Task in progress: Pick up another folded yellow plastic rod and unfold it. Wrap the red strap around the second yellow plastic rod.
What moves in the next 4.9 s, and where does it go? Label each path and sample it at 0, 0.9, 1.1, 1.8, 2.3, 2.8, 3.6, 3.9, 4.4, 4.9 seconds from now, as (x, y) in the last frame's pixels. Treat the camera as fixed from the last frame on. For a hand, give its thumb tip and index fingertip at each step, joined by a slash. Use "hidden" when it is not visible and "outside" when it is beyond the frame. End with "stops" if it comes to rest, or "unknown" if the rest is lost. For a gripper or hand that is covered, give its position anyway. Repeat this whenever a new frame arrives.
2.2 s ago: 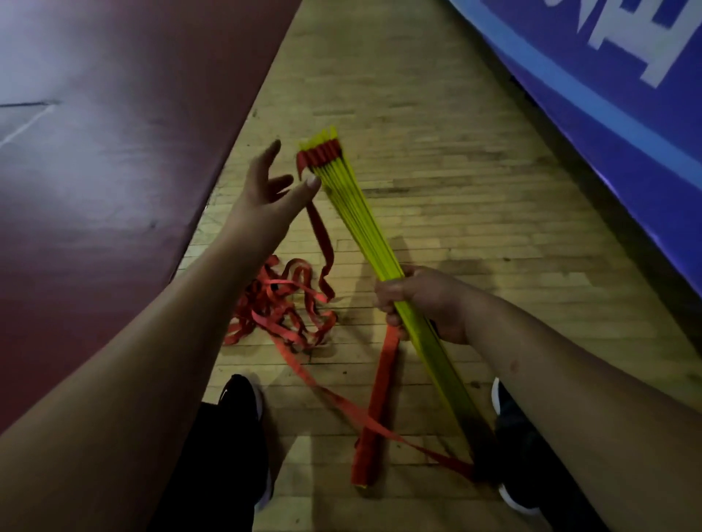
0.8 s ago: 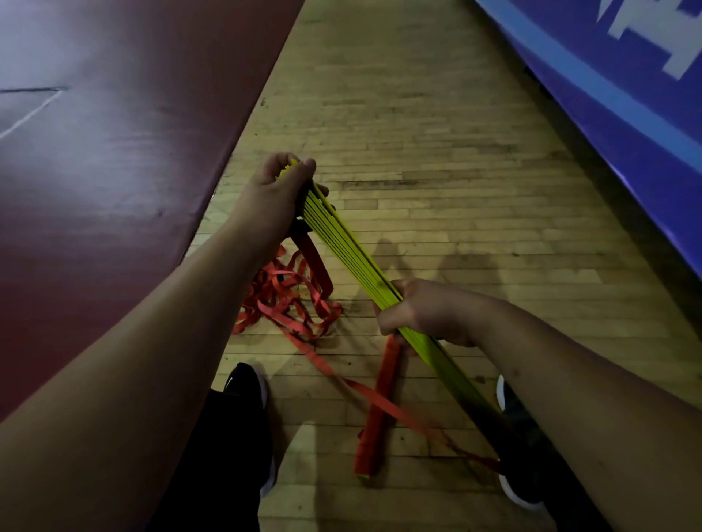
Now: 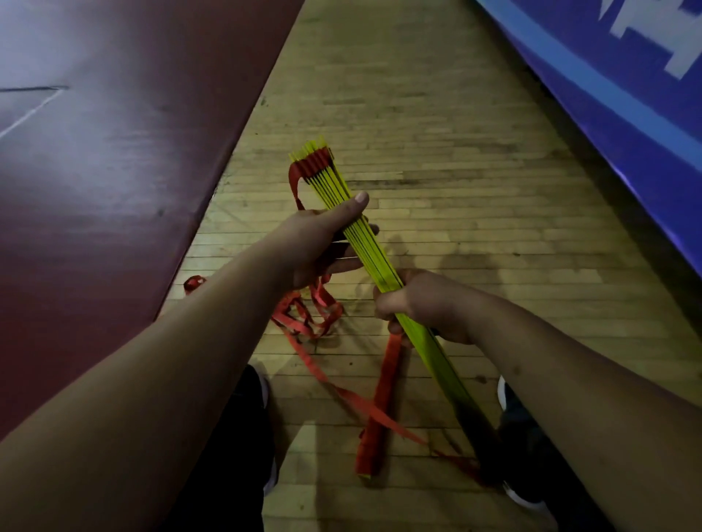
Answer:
bundle of yellow plastic slats: (395, 296) (439, 290) (449, 289) (458, 270) (438, 241) (443, 259) (444, 265) (452, 265) (453, 264) (444, 276)
long red strap: (302, 312) (302, 312) (302, 312) (326, 316) (297, 281) (292, 280) (302, 309) (311, 306) (329, 303) (296, 284)
left hand: (361, 197)/(359, 227) (369, 301)/(371, 309) (408, 365)/(425, 370) (361, 309)/(343, 323) (329, 195)/(320, 192) (315, 184)/(313, 200) (416, 420)/(432, 418) (417, 404)/(418, 405) (355, 279)/(355, 288) (329, 211)/(335, 229)
right hand: (375, 312)/(373, 304) (407, 242)/(409, 254) (427, 228)/(428, 241) (435, 242)/(445, 242) (420, 253)/(440, 243) (410, 240)/(426, 241) (419, 222)/(424, 237) (426, 220)/(431, 232) (418, 237)/(442, 239) (413, 240)/(423, 224)

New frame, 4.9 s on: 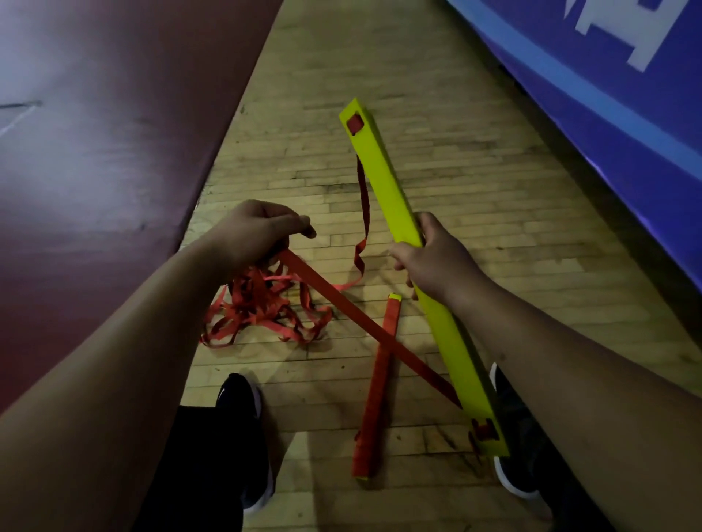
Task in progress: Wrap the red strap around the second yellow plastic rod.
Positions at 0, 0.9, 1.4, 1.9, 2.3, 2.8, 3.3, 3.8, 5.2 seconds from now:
bundle of yellow plastic slats: (422, 274) (389, 280) (397, 277) (396, 290) (387, 289) (384, 292) (384, 296) (387, 293) (380, 294)
left hand: (305, 217)/(313, 235) (254, 148)/(281, 172) (279, 166)/(281, 193) (293, 163)/(290, 163) (279, 161)/(280, 159) (276, 159)/(274, 145) (282, 169)/(277, 143) (283, 164)/(280, 168) (284, 158)/(287, 208)
right hand: (390, 240)/(399, 225) (362, 289)/(354, 247) (372, 274)/(374, 228) (367, 289)/(376, 280) (368, 249)/(359, 288) (356, 273)/(368, 294) (355, 302)/(367, 308) (354, 274)/(355, 283) (355, 300)/(350, 308)

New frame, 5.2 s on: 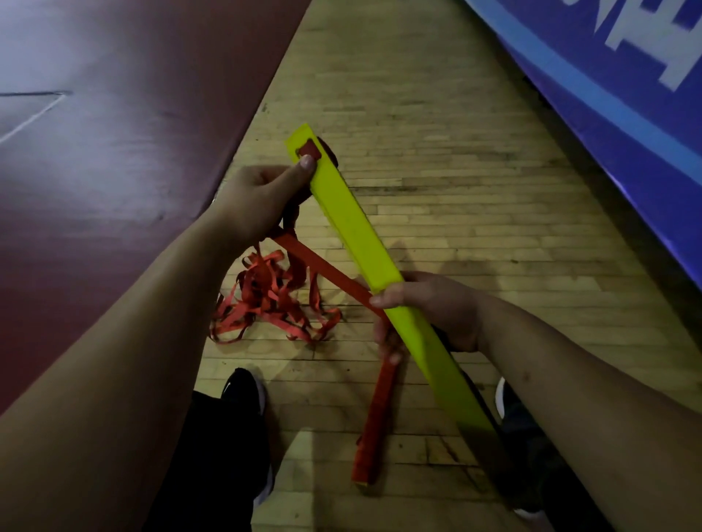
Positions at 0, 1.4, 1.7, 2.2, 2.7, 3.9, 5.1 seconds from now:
bundle of yellow plastic slats: (397, 301) (392, 305) (386, 293) (397, 300) (398, 301) (390, 300) (379, 297)
left hand: (311, 159)/(310, 209) (319, 169)/(319, 164) (299, 158)/(309, 140) (297, 167)/(307, 202) (317, 165)/(317, 223) (316, 169)/(327, 213) (320, 160)/(340, 195)
right hand: (371, 305)/(365, 313) (355, 294)/(365, 299) (377, 269)/(357, 313) (364, 279)/(349, 291) (364, 279)/(373, 283) (364, 289)/(356, 301) (357, 256)/(321, 310)

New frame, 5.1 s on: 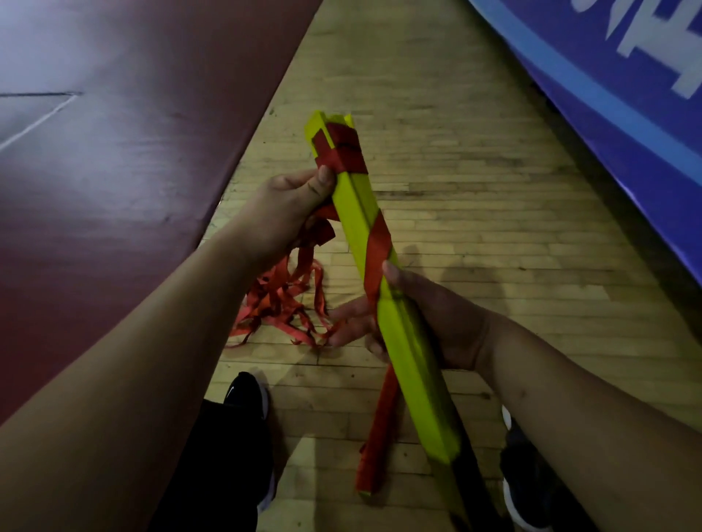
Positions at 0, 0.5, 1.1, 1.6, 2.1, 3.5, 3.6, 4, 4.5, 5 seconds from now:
bundle of yellow plastic slats: (393, 307) (401, 310) (401, 327) (401, 318) (433, 233) hidden outside (485, 254) (408, 282) (392, 290)
long red strap: (285, 290) (279, 297) (291, 305) (285, 299) (229, 305) (108, 88) (156, 183) (285, 337) (299, 318) (296, 313)
left hand: (335, 166)/(354, 202) (326, 181)/(322, 219) (350, 205)/(332, 244) (343, 187)/(340, 226) (334, 13)/(313, 90) unknown
right hand: (371, 265)/(332, 318) (372, 273)/(358, 309) (352, 292)/(366, 310) (364, 288)/(345, 306) (349, 164)/(357, 186) unknown

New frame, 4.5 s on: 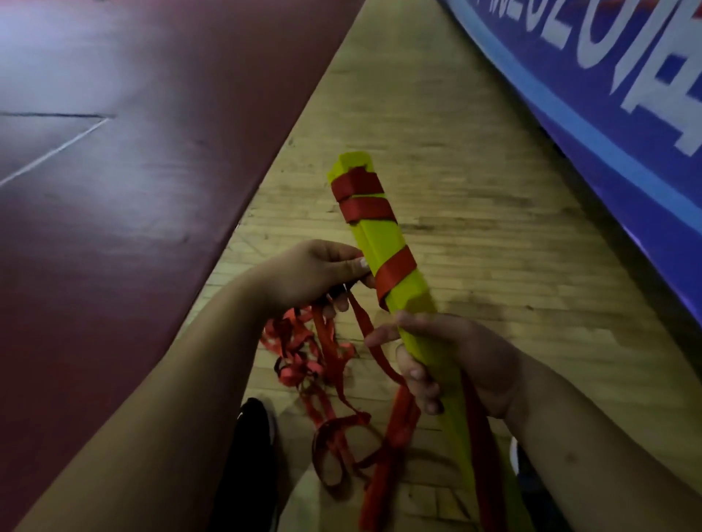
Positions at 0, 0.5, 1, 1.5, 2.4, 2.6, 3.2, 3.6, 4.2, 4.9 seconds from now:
bundle of yellow plastic slats: (430, 340) (412, 343) (409, 350) (406, 343) (393, 341) (400, 334) (403, 338) (401, 349) (398, 347) (398, 332)
long red strap: (324, 362) (323, 358) (318, 355) (308, 358) stops
left hand: (363, 262)/(370, 282) (349, 262)/(357, 282) (326, 248)/(339, 255) (324, 238)/(331, 262) (342, 216)/(339, 256) (335, 203)/(338, 236) (331, 215)/(341, 254) (330, 238)/(332, 269) (346, 214)/(334, 251) (331, 216)/(331, 251)
right hand: (389, 325)/(366, 353) (379, 331)/(358, 352) (376, 344)/(352, 367) (373, 330)/(360, 349) (378, 284)/(357, 334) (387, 301)/(355, 365) (374, 314)/(358, 335) (360, 317)/(367, 330) (385, 281)/(354, 331) (377, 314)/(352, 340)

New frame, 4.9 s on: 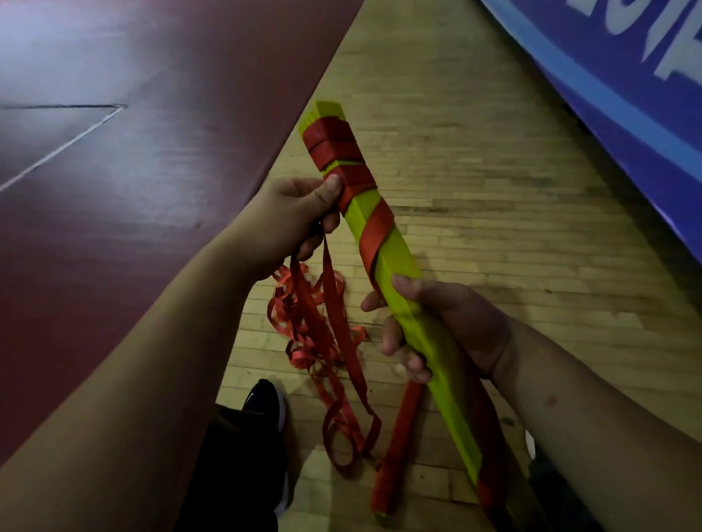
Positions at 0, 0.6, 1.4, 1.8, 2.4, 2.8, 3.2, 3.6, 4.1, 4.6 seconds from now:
bundle of yellow plastic slats: (410, 302) (405, 330) (407, 298) (407, 307) (403, 320) (393, 320) (403, 305) (411, 313) (411, 321) (400, 313)
left hand: (337, 178)/(338, 216) (359, 209)/(342, 257) (338, 158)/(344, 220) (337, 186)/(337, 226) (337, 216)/(336, 253) (347, 205)/(335, 246) (345, 175)/(355, 216) (347, 194)/(346, 231) (348, 213)/(345, 252) (357, 183)/(346, 231)
right hand: (386, 281)/(360, 310) (364, 299)/(376, 318) (394, 261)/(350, 305) (380, 279)/(364, 310) (364, 295)/(376, 312) (364, 270)/(372, 297) (391, 256)/(346, 305) (384, 267)/(364, 304) (369, 285)/(376, 302) (393, 240)/(365, 299)

